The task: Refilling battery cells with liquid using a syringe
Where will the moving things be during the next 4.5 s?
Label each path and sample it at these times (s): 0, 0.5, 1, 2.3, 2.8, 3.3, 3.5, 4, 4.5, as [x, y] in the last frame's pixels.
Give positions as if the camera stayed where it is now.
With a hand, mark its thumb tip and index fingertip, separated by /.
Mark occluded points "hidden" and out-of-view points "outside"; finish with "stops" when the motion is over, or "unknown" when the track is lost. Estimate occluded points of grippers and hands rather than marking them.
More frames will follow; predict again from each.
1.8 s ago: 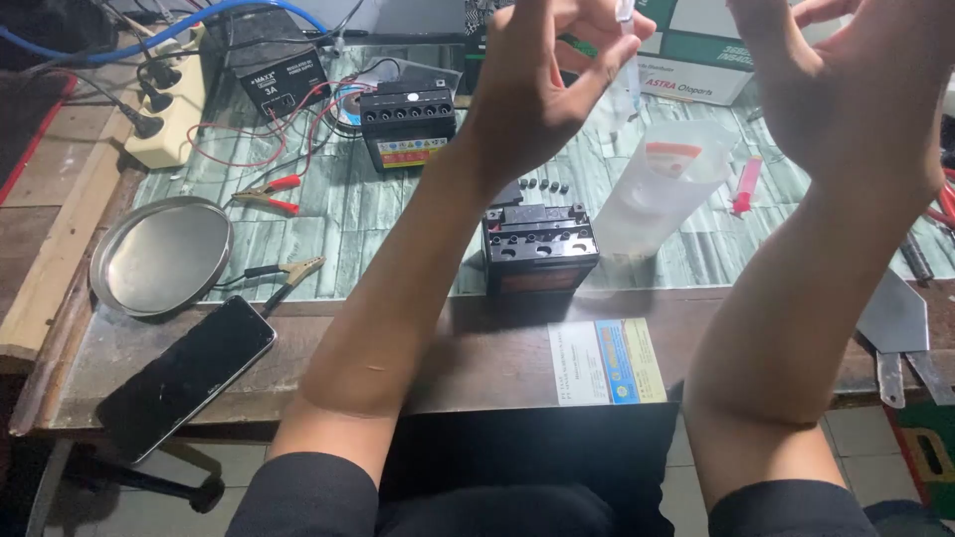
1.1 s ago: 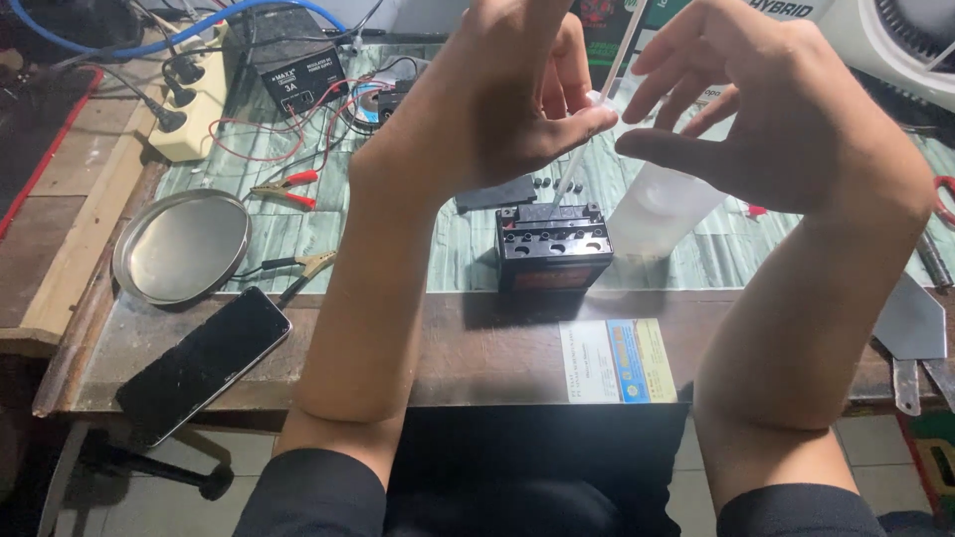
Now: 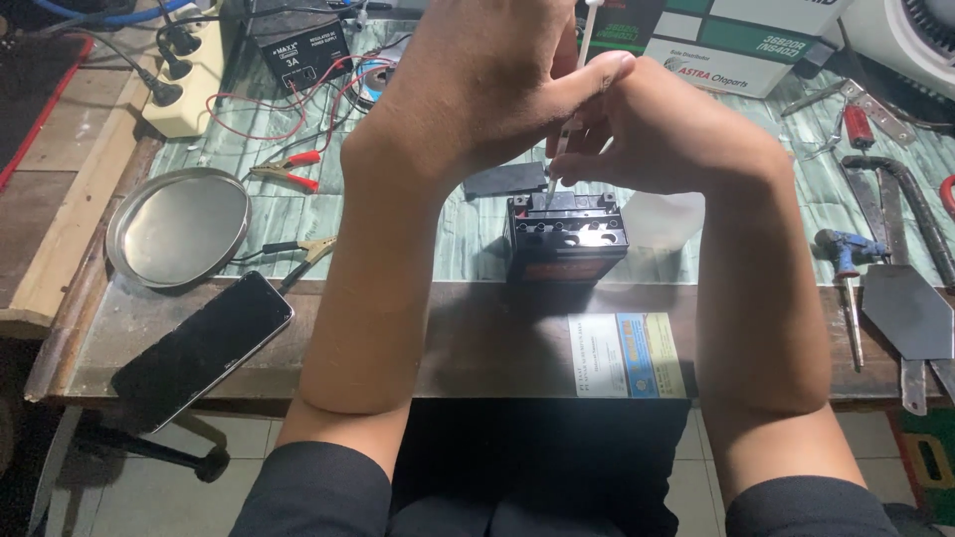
thin clear syringe with white plunger: [571, 104] [576, 119] [580, 139] [566, 130] [562, 143] [574, 144] [566, 145] [565, 135] [895, 48]
left hand: [623, 70]/[557, 64] [629, 52]/[592, 52] [572, 6]/[507, 51] [606, 2]/[521, 53] [603, 4]/[517, 48] [620, 12]/[544, 51] [620, 16]/[558, 40] [630, 17]/[589, 27] [698, 43]/[666, 58]
right hand: [563, 164]/[564, 150] [562, 149]/[538, 160] [586, 55]/[549, 144] [558, 96]/[542, 111] [529, 128]/[529, 136] [548, 151]/[570, 182] [546, 147]/[564, 172] [542, 140]/[558, 166] [829, 57]/[809, 91]

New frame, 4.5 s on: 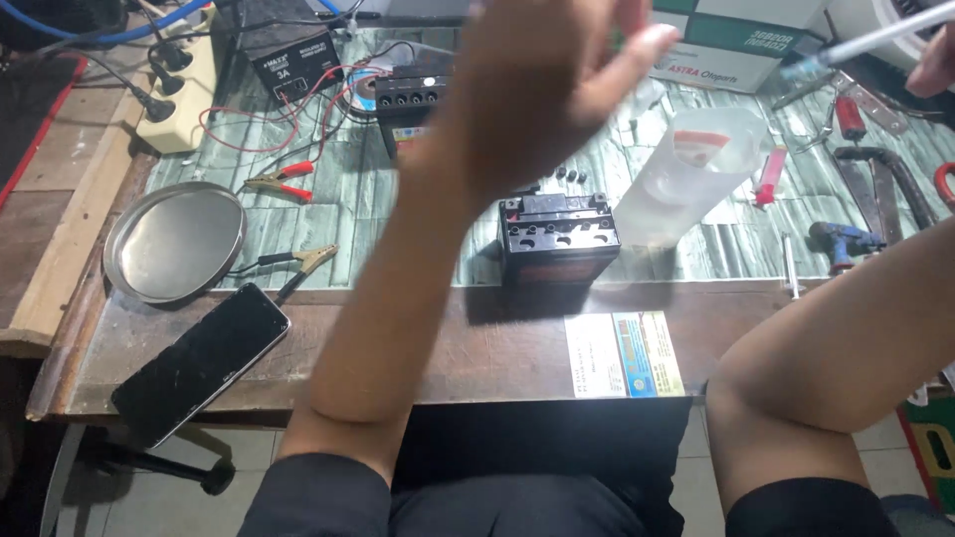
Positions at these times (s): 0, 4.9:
thin clear syringe with white plunger: [873, 40] [561, 105]
left hand: [670, 43]/[641, 58] [560, 29]/[619, 133]

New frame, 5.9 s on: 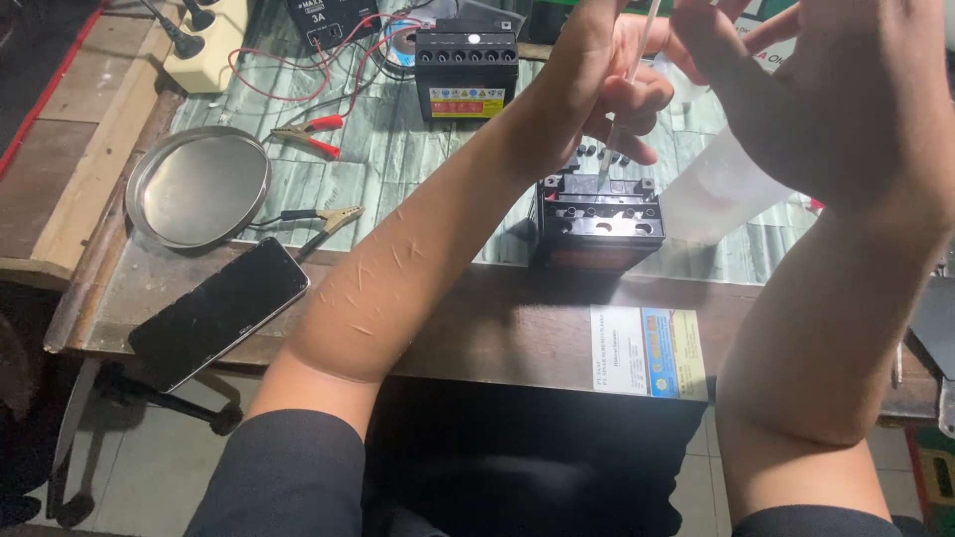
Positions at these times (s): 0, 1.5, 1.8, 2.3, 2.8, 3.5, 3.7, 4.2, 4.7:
thin clear syringe with white plunger: [627, 90] [644, 98] [647, 110] [645, 122] [642, 124] [634, 145] [637, 150] [710, 86] [833, 90]
left hand: outside/[695, 75] [669, 7]/[696, 135] [683, 23]/[735, 90] [679, 50]/[699, 150] [668, 57]/[682, 120] [674, 74]/[685, 110] [675, 55]/[680, 113] [720, 66]/[740, 53] [869, 79]/[859, 57]

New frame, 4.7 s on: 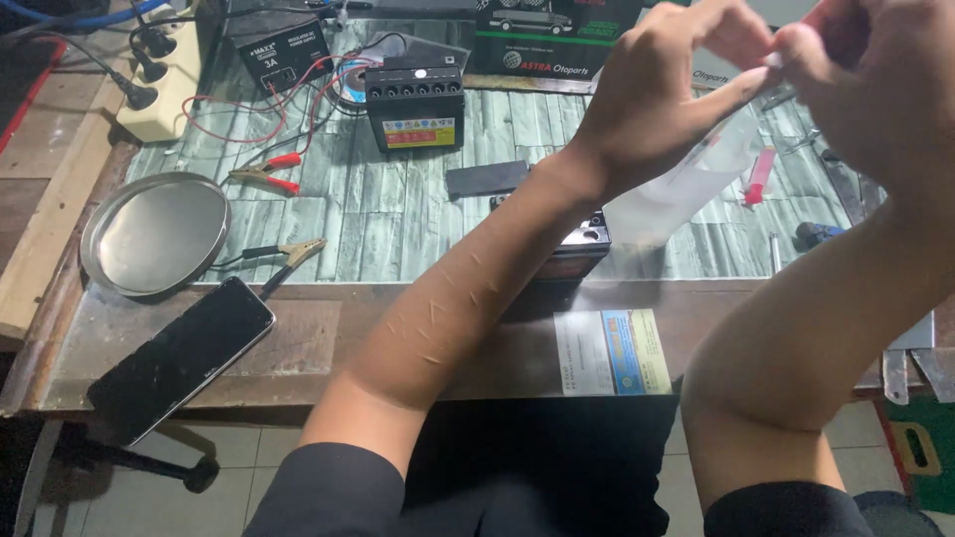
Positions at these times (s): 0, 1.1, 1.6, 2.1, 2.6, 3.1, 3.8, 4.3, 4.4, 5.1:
thin clear syringe with white plunger: [751, 90] [715, 116] [717, 109] [742, 102] [738, 61] [746, 54] [694, 144] [653, 157] [632, 177] [635, 175]
left hand: [774, 78]/[763, 59] [740, 111]/[697, 107] [733, 113]/[692, 107] [744, 116]/[736, 89] [757, 77]/[728, 56] [543, 206]/[538, 152] [555, 259]/[558, 187] [553, 256]/[556, 186] [561, 256]/[557, 170] [528, 174]/[532, 137]
right hand: [776, 50]/[783, 64] [756, 41]/[776, 88] outside/[816, 59] outside/[831, 74] outside/[789, 14] outside/[789, 82] [774, 128]/[702, 161] [709, 142]/[657, 148] [625, 138]/[622, 137] [573, 262]/[592, 176]

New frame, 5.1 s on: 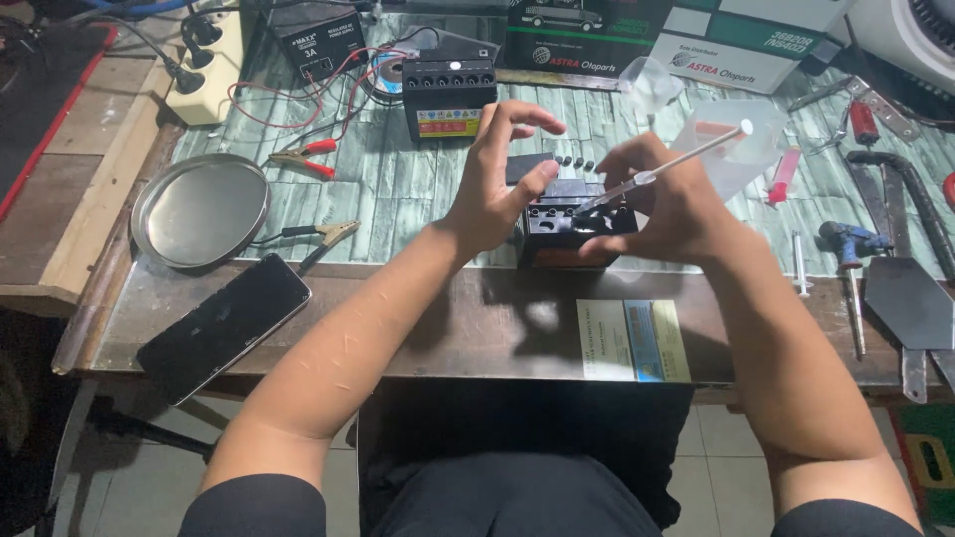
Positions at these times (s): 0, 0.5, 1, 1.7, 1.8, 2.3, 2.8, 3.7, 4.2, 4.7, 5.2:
thin clear syringe with white plunger: [654, 173] [659, 179] [642, 118] [616, 100] [616, 95] [605, 97] [609, 102] [607, 108] [603, 117] [602, 125] [649, 49]
left hand: [551, 167]/[557, 132] [696, 76]/[704, 145] [705, 27]/[688, 149] [650, 21]/[670, 136] [639, 1]/[679, 119] outside/[667, 104] [638, 7]/[670, 113] [630, 17]/[657, 110] [633, 46]/[653, 56] [658, 78]/[633, 46] [667, 2]/[702, 25]
right hand: [590, 256]/[611, 172] [735, 258]/[770, 236] [509, 412]/[510, 388] [495, 405]/[507, 364] [496, 406]/[505, 364] [491, 402]/[502, 358] [488, 401]/[499, 357] [493, 402]/[499, 354] [491, 401]/[497, 353] [489, 399]/[494, 353] [627, 156]/[674, 144]

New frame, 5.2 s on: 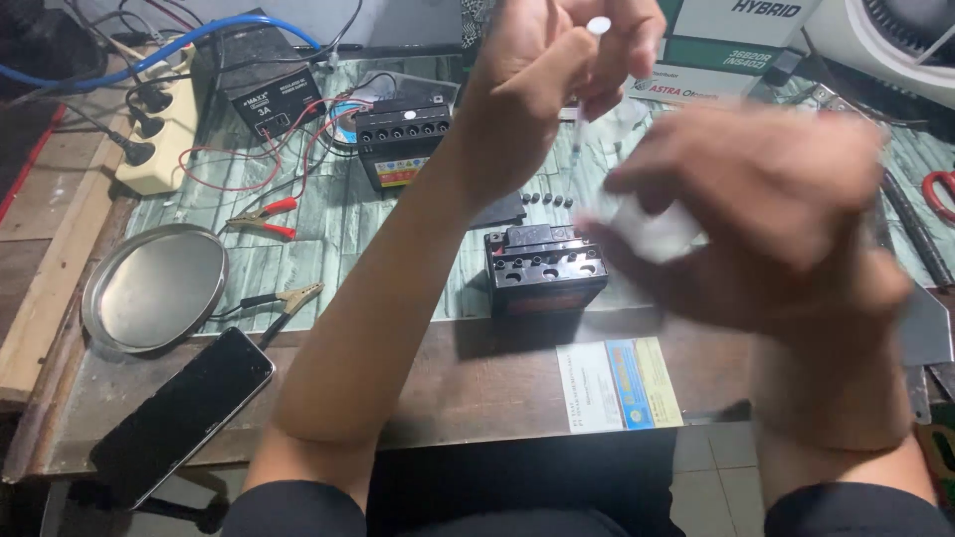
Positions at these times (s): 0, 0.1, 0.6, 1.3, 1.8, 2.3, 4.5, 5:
thin clear syringe with white plunger: [582, 104] [662, 63] [699, 112] [731, 155] [725, 157] [723, 153] [741, 136] [736, 103]
left hand: [595, 55]/[633, 79] [670, 29]/[712, 65] [774, 81]/[761, 2] [733, 159]/[746, 132] [697, 193]/[748, 135] [701, 167]/[748, 134] [677, 175]/[724, 149] [733, 118]/[737, 66]
right hand: [572, 218]/[623, 198] [853, 86]/[823, 31] [775, 31]/[835, 87] [755, 102]/[777, 105] [753, 102]/[792, 112] [749, 104]/[782, 110] [776, 14]/[861, 90] unknown

